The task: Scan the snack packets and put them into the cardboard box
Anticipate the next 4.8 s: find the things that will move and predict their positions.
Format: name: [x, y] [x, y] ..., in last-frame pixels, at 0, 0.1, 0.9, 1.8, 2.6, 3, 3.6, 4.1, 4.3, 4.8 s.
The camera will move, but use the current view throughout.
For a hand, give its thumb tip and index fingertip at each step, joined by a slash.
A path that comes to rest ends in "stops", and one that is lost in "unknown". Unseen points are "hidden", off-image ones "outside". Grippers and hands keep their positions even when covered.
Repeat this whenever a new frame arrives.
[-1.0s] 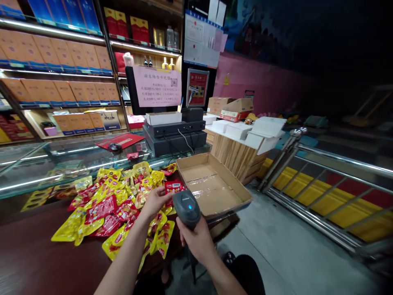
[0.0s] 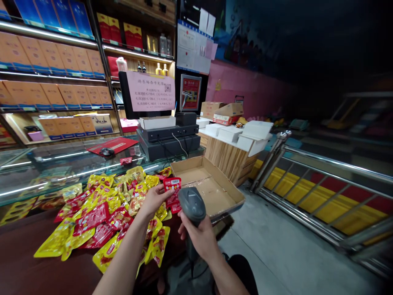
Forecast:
gray handheld barcode scanner: [192, 207] [205, 205] [260, 214] [170, 217] [188, 215] [193, 214] [194, 213] [213, 212] [215, 213] [189, 215]
small red snack packet: [173, 186] [180, 185] [204, 183] stops
small yellow snack packet: hidden [157, 227] hidden [149, 226] [166, 185] [181, 179] [182, 179] [196, 179] [196, 190] [196, 190]
left hand: [176, 191]/[175, 189] [185, 188]/[184, 184] [195, 179]/[192, 174] [151, 237]/[150, 219] [169, 189]/[162, 191] [182, 180]/[179, 178] [183, 179]/[180, 177] [199, 178]/[196, 175] [197, 177]/[193, 172] [162, 196]/[159, 190]
right hand: [180, 212]/[180, 220] [194, 208]/[191, 215] [247, 214]/[240, 219] [162, 227]/[164, 224] [177, 222]/[179, 228] [183, 221]/[186, 231] [184, 219]/[187, 231] [202, 216]/[200, 215] [203, 217]/[201, 217] [179, 222]/[178, 220]

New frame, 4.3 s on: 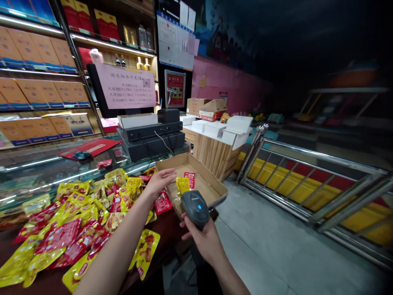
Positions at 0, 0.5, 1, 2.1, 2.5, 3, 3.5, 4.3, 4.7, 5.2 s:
gray handheld barcode scanner: [196, 211] [170, 215] [165, 217] [160, 213] [157, 207] [159, 205] [224, 201] [179, 205] [162, 209] [165, 208]
long yellow snack packet: hidden [132, 223] [136, 217] [140, 189] [141, 188] [145, 187] [186, 180] [200, 196] stops
small yellow snack packet: hidden hidden hidden hidden hidden hidden hidden [132, 185] [124, 196] [127, 190]
left hand: [179, 175]/[176, 170] [142, 199]/[140, 192] [136, 227]/[141, 202] [139, 198]/[135, 191] [146, 198]/[136, 193] [149, 198]/[139, 193] [188, 188]/[180, 180] [141, 195]/[136, 188] [131, 201]/[116, 192] [127, 192]/[132, 185]
right hand: [183, 216]/[183, 216] [159, 224]/[160, 221] [154, 228]/[156, 224] [147, 223]/[152, 230] [145, 217]/[148, 224] [147, 215]/[150, 225] [211, 203]/[209, 207] [168, 213]/[170, 216] [150, 218]/[155, 221] [152, 217]/[157, 219]

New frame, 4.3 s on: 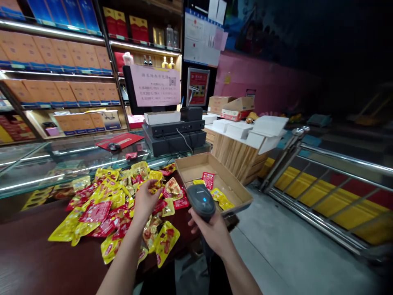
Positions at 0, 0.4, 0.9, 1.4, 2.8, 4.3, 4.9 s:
gray handheld barcode scanner: [201, 203] [182, 204] [186, 204] [196, 205] [219, 200] [187, 206] [190, 207]
small yellow snack packet: [155, 178] [147, 187] [152, 181] hidden [194, 182] [234, 198] [234, 198]
yellow snack packet with red picture: [166, 242] [166, 242] [166, 242] [166, 242] [166, 242] [167, 239] [161, 203]
left hand: [163, 188]/[158, 182] [152, 192]/[140, 182] [152, 183]/[155, 178] unknown
right hand: [189, 209]/[191, 213] [171, 211]/[175, 214] [174, 211]/[177, 213] [184, 211]/[186, 216] [206, 204]/[206, 206] [175, 212]/[178, 214] [178, 212]/[181, 217]

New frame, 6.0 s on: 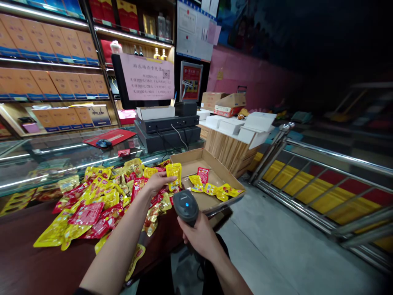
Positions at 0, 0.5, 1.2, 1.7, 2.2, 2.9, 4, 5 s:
gray handheld barcode scanner: [186, 209] [200, 203] [250, 202] [189, 197] [175, 199] [180, 203] [193, 206] [226, 205]
yellow snack packet with red picture: [174, 176] [179, 172] [221, 182] stops
gold foil snack packet: hidden hidden hidden [150, 220] [151, 217] [158, 200] [175, 179] [208, 176]
left hand: [179, 179]/[177, 176] [185, 175]/[182, 174] [215, 165]/[208, 160] [152, 185]/[151, 181] [156, 226]/[158, 208] [156, 191]/[154, 192] [178, 178]/[172, 175] [202, 174]/[196, 169]
right hand: [179, 217]/[182, 220] [191, 209]/[194, 212] [235, 201]/[237, 209] [179, 203]/[183, 209] [166, 206]/[170, 208] [171, 211]/[175, 215] [184, 213]/[188, 219] [215, 209]/[216, 214]

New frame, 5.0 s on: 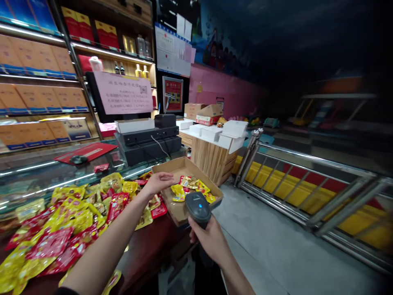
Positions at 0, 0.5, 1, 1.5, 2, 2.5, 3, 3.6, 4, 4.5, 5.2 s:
gray handheld barcode scanner: [198, 211] [155, 214] [155, 215] [159, 216] [176, 217] [184, 217] [200, 212] [175, 216] [144, 227] [147, 227] [147, 222]
red snack packet: [117, 206] [117, 206] [120, 199] [130, 193] [162, 184] [173, 184] [182, 178] [189, 198] stops
gold foil snack packet: [108, 239] [108, 239] [108, 239] [108, 239] [108, 239] [108, 239] [108, 239] [108, 239] [108, 239] [117, 223] [134, 192]
left hand: [177, 182]/[173, 178] [123, 200]/[119, 194] [125, 206]/[119, 199] [131, 192]/[127, 192] [165, 183]/[161, 180] [176, 182]/[172, 179] [187, 177]/[183, 171] [144, 193]/[143, 188] [120, 228]/[117, 221] [125, 226]/[125, 220] [137, 194]/[129, 191]
right hand: [187, 216]/[190, 221] [146, 225]/[152, 224] [145, 225]/[151, 225] [149, 226]/[155, 225] [168, 226]/[172, 229] [176, 225]/[179, 228] [190, 217]/[193, 218] [164, 224]/[169, 227] [135, 239]/[140, 236] [137, 239]/[141, 236] [137, 232]/[143, 231]

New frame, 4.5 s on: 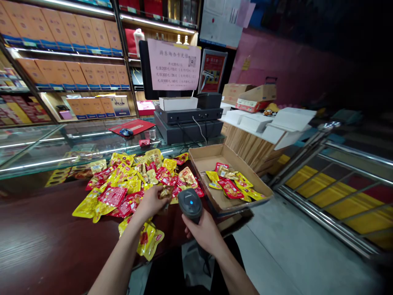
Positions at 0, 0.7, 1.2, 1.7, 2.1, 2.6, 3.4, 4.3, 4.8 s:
gray handheld barcode scanner: [190, 206] [192, 202] [193, 202] [231, 203] [274, 217] [229, 209] [192, 202] [192, 194] [192, 193]
gold foil snack packet: [165, 195] [177, 171] [179, 171] [197, 162] [217, 172] stops
red snack packet: hidden hidden hidden hidden hidden [175, 194] [173, 186] [173, 174] [173, 176]
left hand: [168, 199]/[167, 194] [183, 174]/[174, 169] [182, 172]/[175, 167] [209, 162]/[200, 158] [247, 161]/[238, 153] [199, 170]/[193, 165] [173, 196]/[171, 185] [178, 177]/[167, 180] [178, 180]/[168, 181]
right hand: [183, 215]/[185, 213] [184, 209]/[187, 209] [184, 208]/[188, 211] [219, 208]/[220, 210] [260, 219]/[258, 220] [219, 214]/[220, 215] [185, 209]/[187, 207] [184, 201]/[186, 205] [183, 200]/[185, 203]

